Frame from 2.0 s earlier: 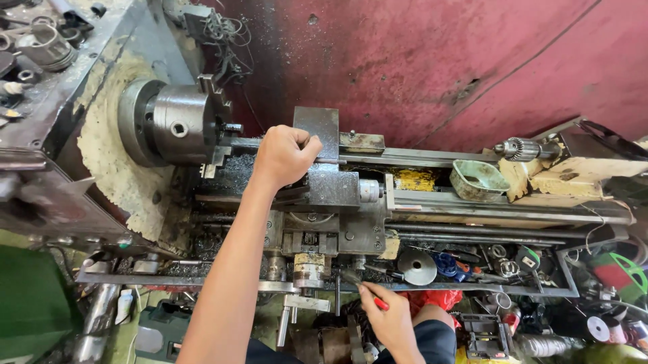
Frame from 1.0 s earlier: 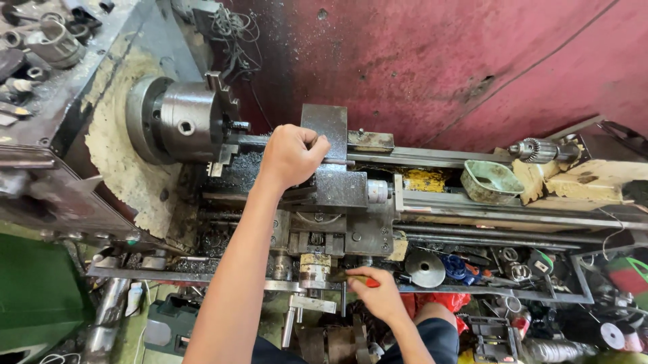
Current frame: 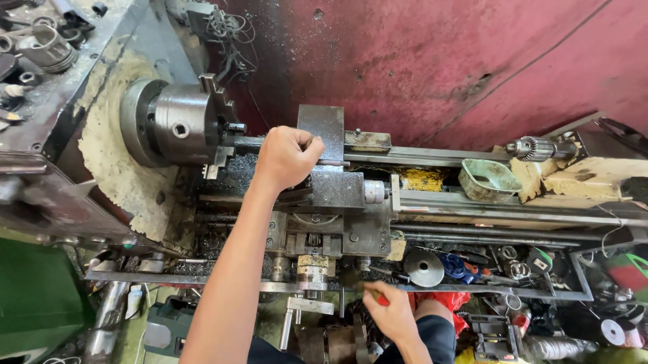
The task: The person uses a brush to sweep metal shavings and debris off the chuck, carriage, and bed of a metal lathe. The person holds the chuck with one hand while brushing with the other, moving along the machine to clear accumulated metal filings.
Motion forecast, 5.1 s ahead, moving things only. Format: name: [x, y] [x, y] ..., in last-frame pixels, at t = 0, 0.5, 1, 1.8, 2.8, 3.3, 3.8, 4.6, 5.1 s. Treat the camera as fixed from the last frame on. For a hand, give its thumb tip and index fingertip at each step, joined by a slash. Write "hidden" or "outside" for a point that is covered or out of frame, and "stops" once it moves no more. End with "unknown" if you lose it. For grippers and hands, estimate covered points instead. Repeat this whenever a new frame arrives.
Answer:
small brush with red handle: [369, 290] [366, 287] [365, 282] [370, 283] [398, 299] [396, 288] [386, 288] [364, 294] hidden
right hand: [367, 296]/[361, 288] [361, 289]/[357, 278] [363, 283]/[357, 280] [367, 285]/[365, 277] [396, 303]/[398, 290] [392, 287]/[390, 277] [385, 288]/[378, 282] [362, 296]/[358, 293] [260, 279]/[258, 295]

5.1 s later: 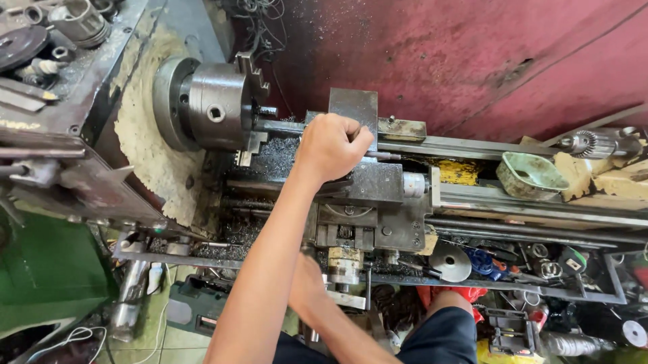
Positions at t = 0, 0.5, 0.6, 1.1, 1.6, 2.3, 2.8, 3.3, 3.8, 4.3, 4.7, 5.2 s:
right hand: [287, 269]/[286, 285] [269, 284]/[272, 284] [267, 293]/[273, 299] [297, 268]/[293, 274] [296, 270]/[293, 272] [288, 279]/[290, 288] [288, 285]/[289, 291] [287, 286]/[285, 296] [271, 279]/[273, 281] [275, 280]/[271, 284] [285, 273]/[280, 282] [296, 270]/[292, 277]

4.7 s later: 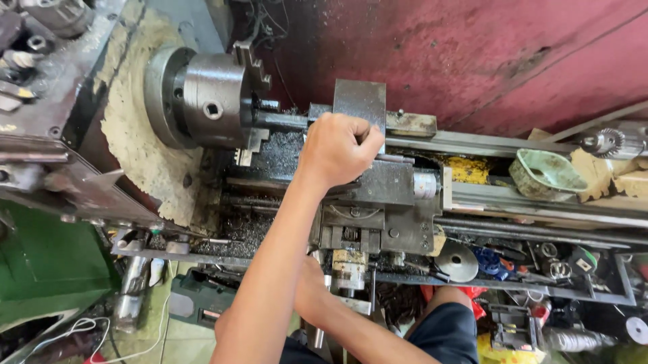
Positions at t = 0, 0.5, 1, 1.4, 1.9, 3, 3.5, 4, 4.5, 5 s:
right hand: [288, 275]/[283, 285] [300, 271]/[296, 279] [304, 275]/[300, 279] [290, 292]/[290, 301] [282, 294]/[282, 293] [291, 286]/[290, 295] [290, 286]/[291, 295] [292, 271]/[282, 277] [291, 283]/[287, 294] [293, 285]/[290, 294]

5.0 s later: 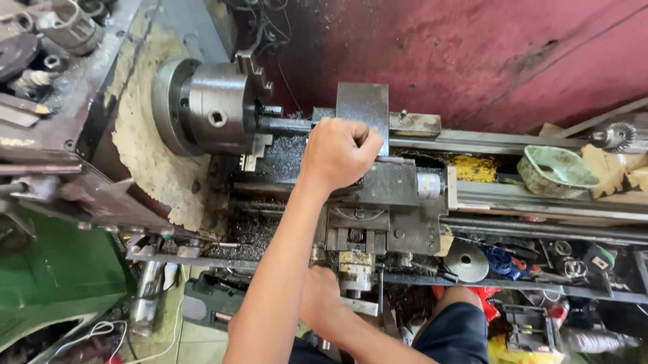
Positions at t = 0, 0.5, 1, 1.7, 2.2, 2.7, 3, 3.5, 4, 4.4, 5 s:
small brush with red handle: hidden hidden hidden hidden hidden [399, 284] [420, 277] [422, 286] [412, 290] [404, 281] [389, 290]
right hand: [300, 285]/[298, 294] [282, 296]/[289, 304] [297, 299]/[301, 299] [303, 269]/[301, 280] [302, 290]/[299, 299] [394, 290]/[385, 276] [422, 285]/[416, 274] [430, 291]/[422, 283] [417, 293]/[411, 286] [401, 276]/[389, 273] [384, 291]/[382, 274]

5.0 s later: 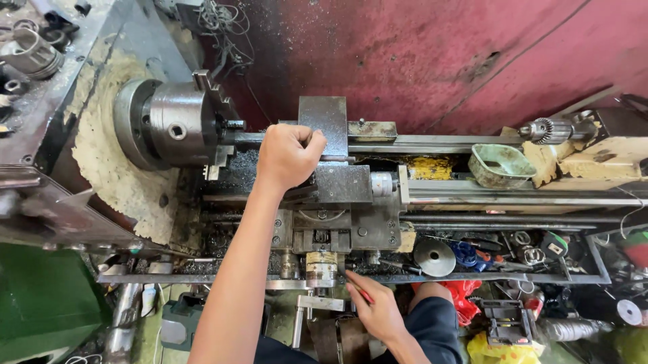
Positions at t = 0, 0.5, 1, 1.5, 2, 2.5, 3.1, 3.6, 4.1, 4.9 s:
small brush with red handle: [354, 286] [376, 286] [395, 289] [408, 283] [367, 281] [375, 280] [380, 277] [386, 275] [391, 288] [384, 293]
right hand: [350, 288]/[348, 272] [379, 296]/[378, 280] [398, 296]/[396, 283] [407, 287]/[406, 279] [366, 286]/[365, 274] [372, 281]/[372, 278] [375, 278]/[372, 269] [384, 278]/[381, 272] [389, 288]/[385, 290] [388, 294]/[381, 294]

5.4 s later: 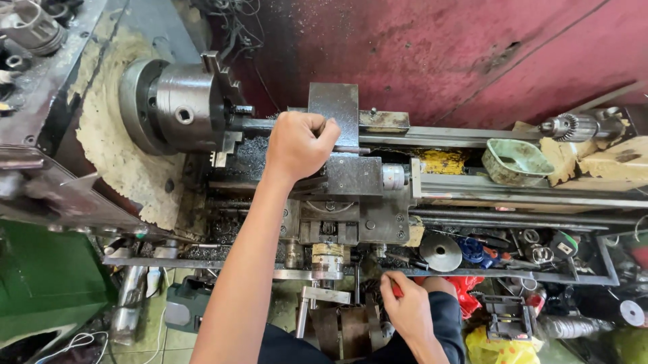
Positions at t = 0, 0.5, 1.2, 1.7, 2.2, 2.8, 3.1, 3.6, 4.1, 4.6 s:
small brush with red handle: [387, 280] [376, 276] [406, 279] [402, 279] [392, 278] [401, 275] [388, 276] [398, 273] [413, 275] [403, 273]
right hand: [384, 283]/[383, 285] [373, 282]/[376, 272] [407, 280]/[399, 275] [404, 281]/[396, 275] [392, 276]/[387, 272] [403, 274]/[397, 271] [392, 276]/[386, 272] [402, 272]/[396, 270] [415, 277]/[405, 269] [405, 276]/[398, 268]

